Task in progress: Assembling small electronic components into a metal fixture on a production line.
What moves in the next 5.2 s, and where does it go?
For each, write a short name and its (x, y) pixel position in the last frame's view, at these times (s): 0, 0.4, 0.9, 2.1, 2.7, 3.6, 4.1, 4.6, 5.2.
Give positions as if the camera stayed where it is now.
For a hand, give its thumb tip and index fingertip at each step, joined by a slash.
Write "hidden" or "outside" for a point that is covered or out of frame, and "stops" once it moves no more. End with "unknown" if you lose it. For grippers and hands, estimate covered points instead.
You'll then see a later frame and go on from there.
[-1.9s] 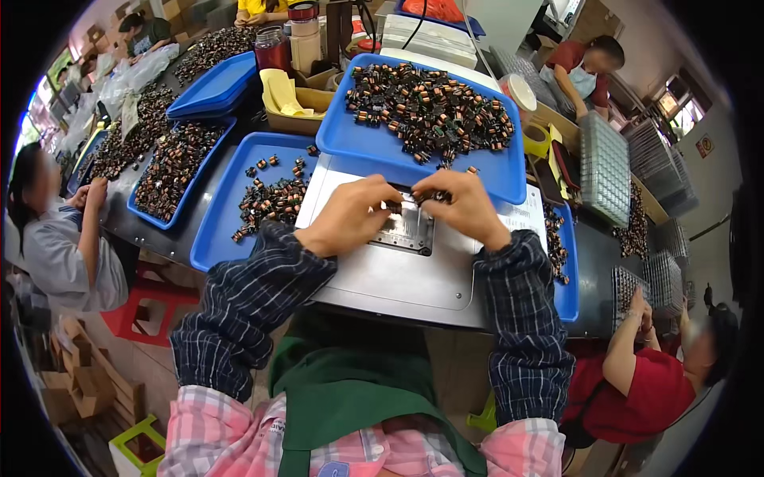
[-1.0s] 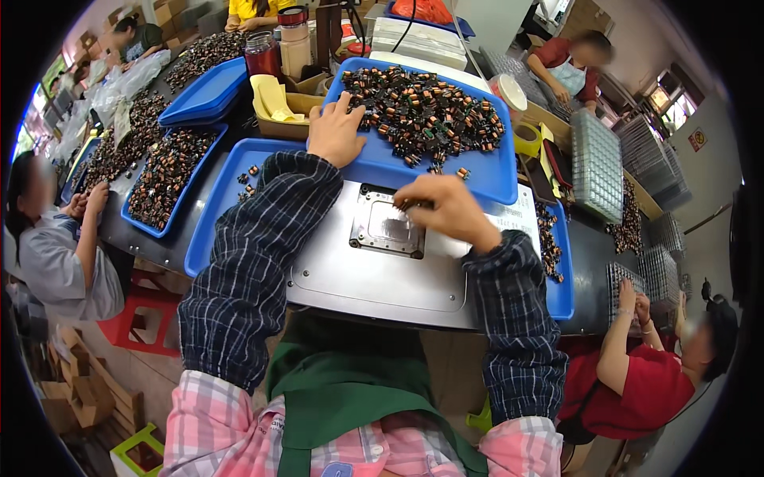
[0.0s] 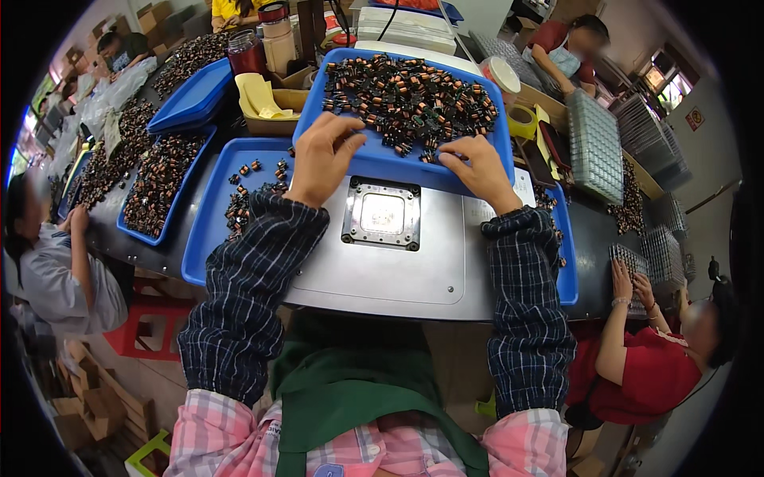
handful of small copper coil components: (461, 159) (475, 158) (412, 179) (392, 188) (456, 146) (407, 176) (385, 212) (414, 189) (450, 161)
small copper coil component: (355, 130) (377, 204) (388, 211) hidden hidden hidden hidden hidden hidden
small copper coil component: hidden hidden hidden (338, 122) (373, 190) (388, 214) (280, 191) hidden hidden
left hand: (359, 138)/(357, 128) (380, 209)/(382, 199) (388, 213)/(390, 208) (331, 133)/(333, 118) (373, 196)/(380, 185) (389, 215)/(391, 209) (276, 197)/(275, 189) (331, 132)/(332, 115) (348, 122)/(352, 110)
right hand: (446, 152)/(446, 143) (457, 161)/(461, 159) (412, 186)/(410, 174) (395, 185)/(392, 183) (443, 147)/(454, 140) (410, 176)/(406, 167) (390, 211)/(385, 205) (384, 210)/(382, 207) (441, 125)/(430, 128)

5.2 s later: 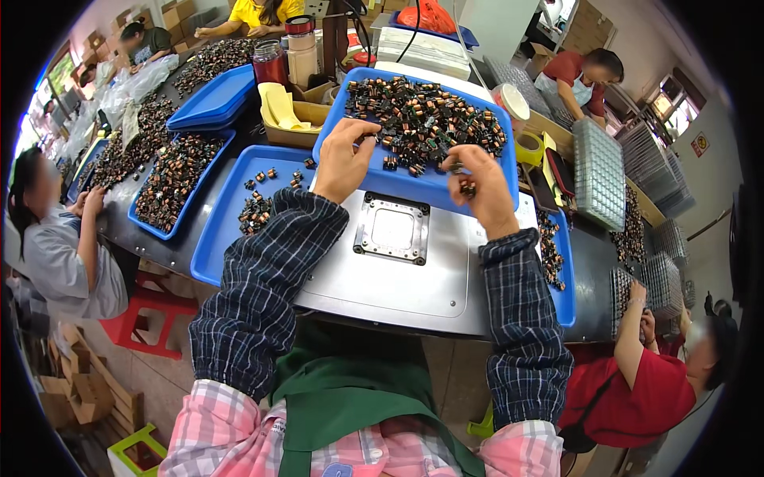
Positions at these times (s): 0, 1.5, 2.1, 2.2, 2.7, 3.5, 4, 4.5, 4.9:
handful of small copper coil components: (466, 185) (494, 186) (412, 215) (408, 222) (405, 224) (458, 171) (467, 173) (457, 175) (471, 168)
small copper coil component: (374, 135) (387, 207) hidden hidden hidden hidden hidden hidden hidden
small copper coil component: hidden hidden hidden hidden (399, 156) (399, 221) (404, 232) (332, 194) hidden
left hand: (373, 139)/(378, 128) (383, 211)/(392, 203) (384, 161)/(382, 155) (399, 156)/(392, 152) (400, 164)/(398, 155) (396, 224)/(406, 216) (401, 229)/(410, 224) (329, 201)/(339, 187) (354, 151)/(361, 134)
right hand: (460, 150)/(450, 152) (493, 149)/(483, 148) (414, 217)/(408, 208) (410, 222)/(408, 211) (405, 228)/(401, 220) (441, 173)/(448, 171) (459, 180)/(462, 165) (451, 179)/(449, 165) (457, 168)/(459, 161)

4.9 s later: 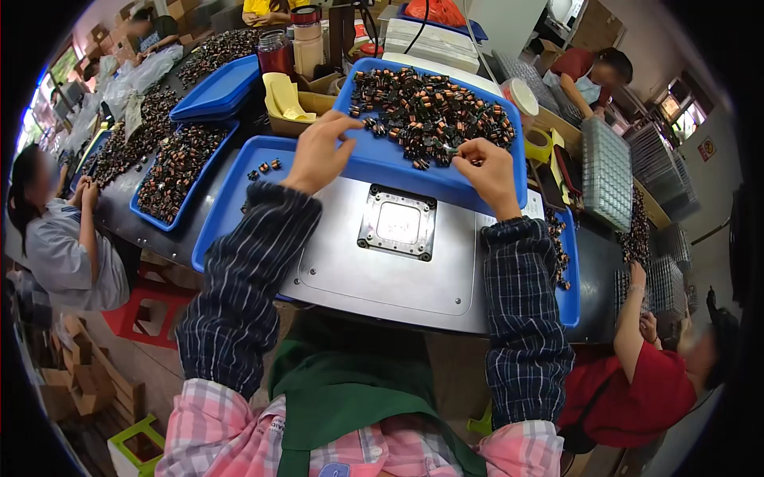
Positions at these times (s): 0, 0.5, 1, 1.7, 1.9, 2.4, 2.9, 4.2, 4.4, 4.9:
handful of small copper coil components: (470, 160) (409, 216) (407, 219) (489, 152) (471, 154) (496, 155) (418, 206) hidden hidden hidden
small copper coil component: hidden (364, 124) (380, 139) (399, 209) (399, 218) (403, 223) (383, 202) hidden hidden hidden
small copper coil component: hidden hidden hidden hidden hidden hidden hidden hidden (385, 170) (401, 224)
left hand: (350, 143)/(357, 126) (366, 126)/(367, 110) (370, 139)/(373, 138) (398, 213)/(403, 203) (396, 219)/(404, 213) (404, 219)/(409, 213) (386, 207)/(393, 197) (374, 128)/(373, 118) (384, 165)/(385, 159) (400, 222)/(402, 216)
right hand: (456, 159)/(458, 152) (410, 219)/(411, 209) (408, 223)/(410, 212) (476, 149)/(477, 143) (463, 156)/(467, 147) (483, 157)/(497, 156) (415, 210)/(417, 206) (539, 168)/(547, 162) (477, 157)/(484, 149) (467, 172)/(471, 160)

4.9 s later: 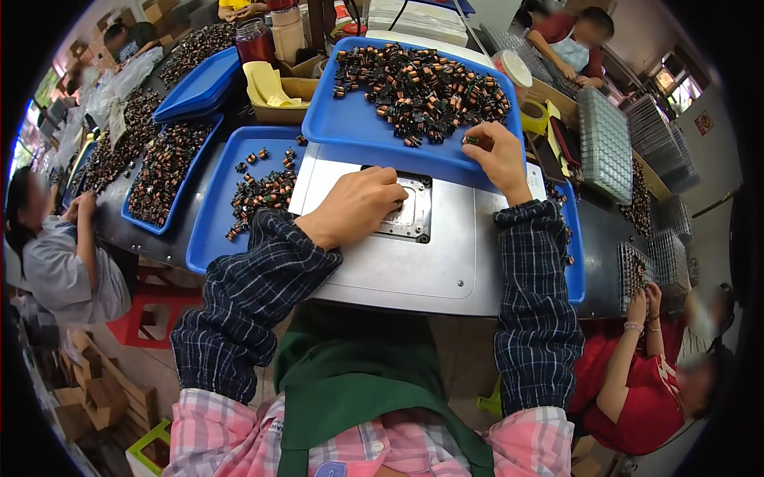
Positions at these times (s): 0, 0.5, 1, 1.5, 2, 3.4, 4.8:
handful of small copper coil components: (473, 141) (402, 191) (395, 200) (395, 201) (490, 143) (402, 198) (463, 156)
small copper coil component: (398, 206) (369, 184) hidden hidden hidden hidden hidden
small copper coil component: hidden hidden hidden hidden (384, 126) (381, 158) (392, 196)
left hand: (397, 204)/(398, 198) (362, 190)/(368, 180) (294, 158)/(290, 137) (384, 127)/(397, 101) (379, 129)/(374, 123) (377, 164)/(384, 146) (390, 198)/(397, 191)
right hand: (464, 149)/(467, 136) (405, 198)/(400, 182) (398, 204)/(395, 194) (398, 207)/(392, 194) (489, 121)/(483, 118) (401, 197)/(399, 187) (459, 143)/(455, 136)

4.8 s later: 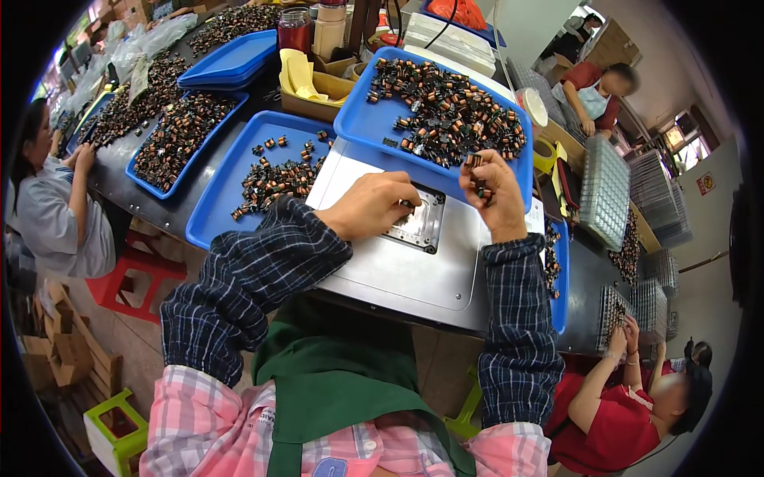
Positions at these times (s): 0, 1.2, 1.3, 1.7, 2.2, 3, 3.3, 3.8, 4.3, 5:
handful of small copper coil components: (479, 180) (421, 206) (421, 208) (412, 213) (509, 173) (506, 166) (480, 188) (425, 204) (416, 210) (504, 160)
small copper coil component: hidden (406, 145) (402, 145) (403, 137) (398, 172) (411, 209) (415, 215) (362, 174) hidden hidden
left hand: (405, 207)/(412, 201) (401, 152)/(401, 143) (398, 150)/(401, 140) (397, 145)/(407, 131) (395, 177)/(403, 166) (408, 212)/(415, 204) (411, 213)/(418, 208) (359, 180)/(366, 168) (362, 142)/(363, 123) (398, 139)/(398, 127)
right hand: (477, 167)/(475, 161) (416, 212)/(413, 197) (415, 213)/(412, 199) (409, 215)/(404, 206) (512, 139)/(501, 143) (489, 162)/(496, 154) (465, 168)/(464, 155) (419, 212)/(414, 196) (409, 216)/(404, 203) (493, 147)/(495, 146)

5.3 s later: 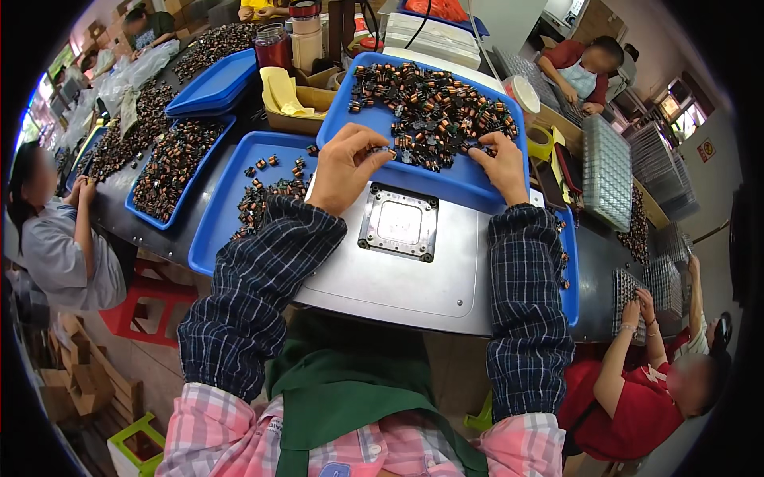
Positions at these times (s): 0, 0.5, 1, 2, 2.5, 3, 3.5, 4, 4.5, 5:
handful of small copper coil components: (487, 150) (513, 168) (470, 191) (407, 219) (493, 175) (475, 150) (479, 160) (430, 205) (424, 213) (412, 217)
small copper coil component: (389, 153) (397, 213) (405, 224) hidden hidden hidden hidden hidden hidden hidden
small copper coil component: hidden hidden hidden hidden (396, 145) (396, 175) (404, 219) (406, 222) (374, 189) hidden
left hand: (383, 152)/(386, 141) (390, 212)/(399, 205) (403, 220)/(412, 216) (372, 149)/(376, 127) (398, 149)/(399, 138) (394, 181)/(400, 168) (397, 220)/(410, 213) (398, 221)/(412, 216) (362, 196)/(371, 183) (370, 153)/(372, 135)
right hand: (477, 146)/(484, 137) (517, 139)/(505, 136) (457, 163)/(449, 159) (399, 222)/(408, 215) (491, 148)/(478, 150) (462, 151)/(473, 144) (464, 165)/(469, 154) (427, 210)/(424, 196) (421, 219)/(420, 205) (415, 221)/(420, 213)

